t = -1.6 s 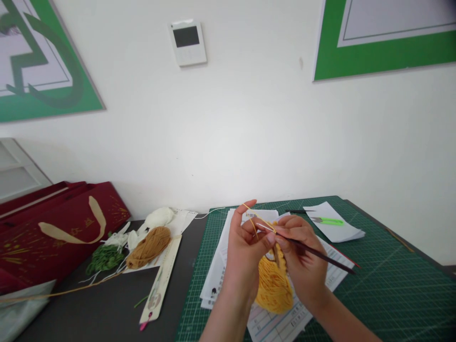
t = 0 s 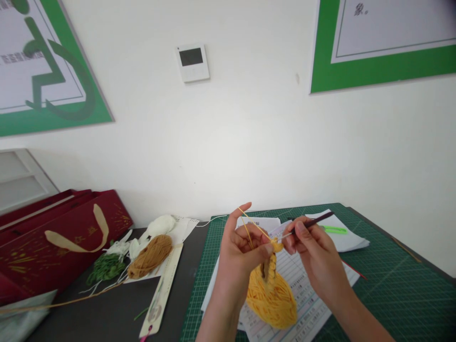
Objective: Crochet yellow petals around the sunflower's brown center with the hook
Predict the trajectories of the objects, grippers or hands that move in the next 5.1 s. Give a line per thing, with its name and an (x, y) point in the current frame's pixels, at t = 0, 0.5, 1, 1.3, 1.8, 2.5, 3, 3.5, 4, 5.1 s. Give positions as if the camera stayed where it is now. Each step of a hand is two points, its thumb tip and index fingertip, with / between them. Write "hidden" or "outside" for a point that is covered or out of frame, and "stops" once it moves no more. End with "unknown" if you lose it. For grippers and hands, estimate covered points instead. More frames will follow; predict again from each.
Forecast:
dark-handled crochet hook: (306, 225) (299, 234) (313, 267) (319, 257) (323, 279) (314, 235) (316, 258) (321, 233) (316, 284) (311, 226)
crocheted sunflower: (268, 266) (266, 269) (269, 269) (287, 291) (274, 286) (274, 281) (270, 272) (276, 280) (274, 273) (273, 271)
left hand: (278, 244)/(251, 205) (277, 237)/(247, 203) (277, 239)/(242, 205) (281, 248)/(261, 213) (279, 250)/(241, 206) (279, 255)/(260, 208) (279, 245)/(237, 201) (280, 255)/(261, 211) (282, 249)/(257, 208) (281, 251)/(262, 210)
right hand: (296, 222)/(291, 235) (286, 229)/(289, 245) (279, 247)/(276, 247) (287, 248)/(285, 248) (284, 256)/(283, 256) (309, 232)/(303, 241) (281, 245)/(284, 250) (311, 234)/(304, 238) (281, 250)/(276, 254) (304, 228)/(298, 232)

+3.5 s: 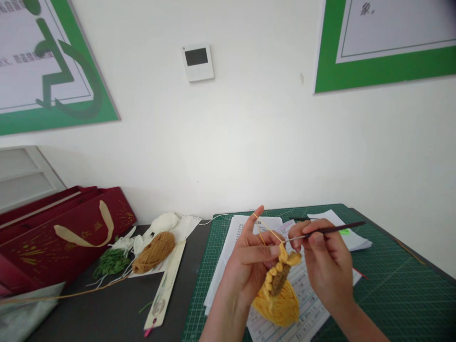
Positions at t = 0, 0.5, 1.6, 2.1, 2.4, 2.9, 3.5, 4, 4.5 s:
dark-handled crochet hook: (324, 231) (319, 281) (314, 224) (321, 226) (323, 226) (324, 227) (326, 228) (329, 230) (332, 233)
crocheted sunflower: (279, 276) (276, 270) (276, 267) stops
right hand: (313, 232)/(307, 236) (284, 248)/(279, 251) (307, 227)/(301, 231) (312, 230)/(305, 232) (309, 231)/(304, 233) (313, 231)/(306, 233) (312, 232)/(305, 235) stops

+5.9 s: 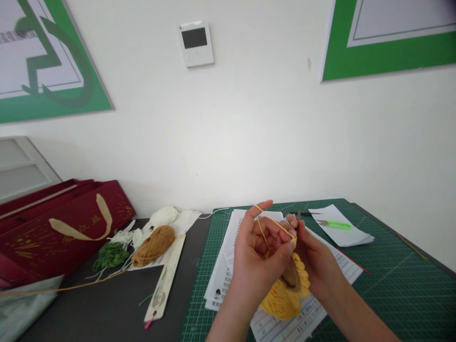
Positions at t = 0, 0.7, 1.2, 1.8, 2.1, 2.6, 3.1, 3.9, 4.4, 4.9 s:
dark-handled crochet hook: (298, 221) (320, 255) (331, 227) (300, 223) (301, 223) (305, 223) (308, 223) (311, 224) (311, 223) (327, 225)
crocheted sunflower: (294, 274) (283, 269) (278, 265) (276, 262) (277, 264) (282, 274) (285, 283) (278, 266) (283, 279) (287, 292)
left hand: (297, 241)/(271, 203) (289, 239)/(256, 198) (286, 240)/(257, 194) (288, 239)/(272, 204) (287, 236)/(263, 201) (293, 252)/(268, 200) (299, 261)/(278, 202) (293, 240)/(265, 200) (298, 253)/(274, 203) (303, 262)/(284, 207)
right hand: (300, 220)/(295, 227) (288, 241)/(293, 242) (314, 229)/(308, 230) (296, 219)/(293, 235) (295, 219)/(292, 231) (302, 220)/(295, 230) (304, 219)/(298, 231) (302, 221)/(297, 232) (308, 221)/(301, 232) (323, 228)/(313, 235)

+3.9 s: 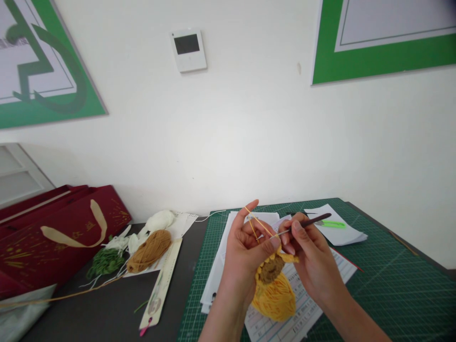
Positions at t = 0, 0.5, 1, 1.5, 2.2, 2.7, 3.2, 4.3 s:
dark-handled crochet hook: (302, 225) (303, 224) (317, 226) (311, 225) (281, 230) (292, 226) (294, 223) (301, 224)
crocheted sunflower: (271, 268) (275, 280) (279, 294) (281, 298) (271, 274) (270, 272) (272, 271) (272, 252)
left hand: (285, 242)/(258, 202) (289, 254)/(267, 205) (294, 263)/(276, 209) (293, 268)/(281, 212) (284, 243)/(268, 210) (286, 244)/(266, 209) (287, 244)/(267, 210) (279, 232)/(251, 205)
right hand: (294, 222)/(290, 233) (300, 222)/(293, 233) (313, 229)/(304, 236) (304, 222)/(299, 235) (281, 220)/(286, 239) (286, 217)/(289, 239) (286, 218)/(284, 234) (285, 222)/(283, 223)

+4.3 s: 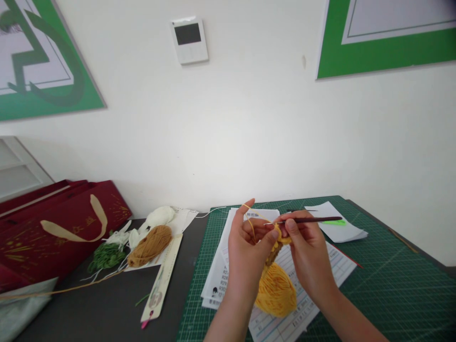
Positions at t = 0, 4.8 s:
dark-handled crochet hook: (303, 220) (262, 150)
crocheted sunflower: (274, 248) (221, 202)
left hand: (282, 228)/(253, 201) (224, 154)/(191, 123)
right hand: (287, 219)/(285, 220) (303, 203)/(291, 186)

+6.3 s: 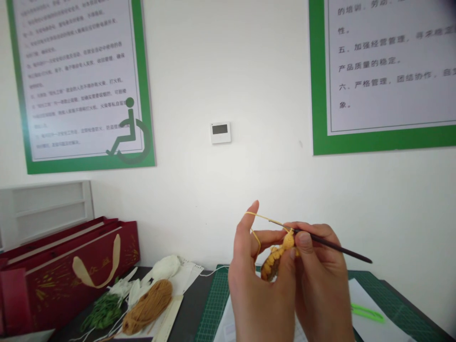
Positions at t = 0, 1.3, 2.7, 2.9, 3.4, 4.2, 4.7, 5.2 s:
dark-handled crochet hook: (321, 240) (308, 234) (306, 237) (311, 241) (305, 238) (309, 234) (309, 238) (305, 237)
crocheted sunflower: (275, 258) (249, 263) (247, 266) (247, 266) (247, 265) (243, 266) stops
left hand: (291, 243)/(254, 207) (277, 246)/(243, 201) (277, 250)/(247, 208) (276, 248)/(240, 205) (279, 248)/(230, 198) (272, 250)/(240, 205) (275, 250)/(243, 207) (278, 253)/(244, 209)
right hand: (299, 229)/(300, 232) (289, 234)/(285, 237) (279, 239)/(279, 239) (280, 241)/(281, 240) (282, 239)/(280, 241) (300, 233)/(294, 238) (275, 245)/(281, 242) (277, 249)/(286, 245)

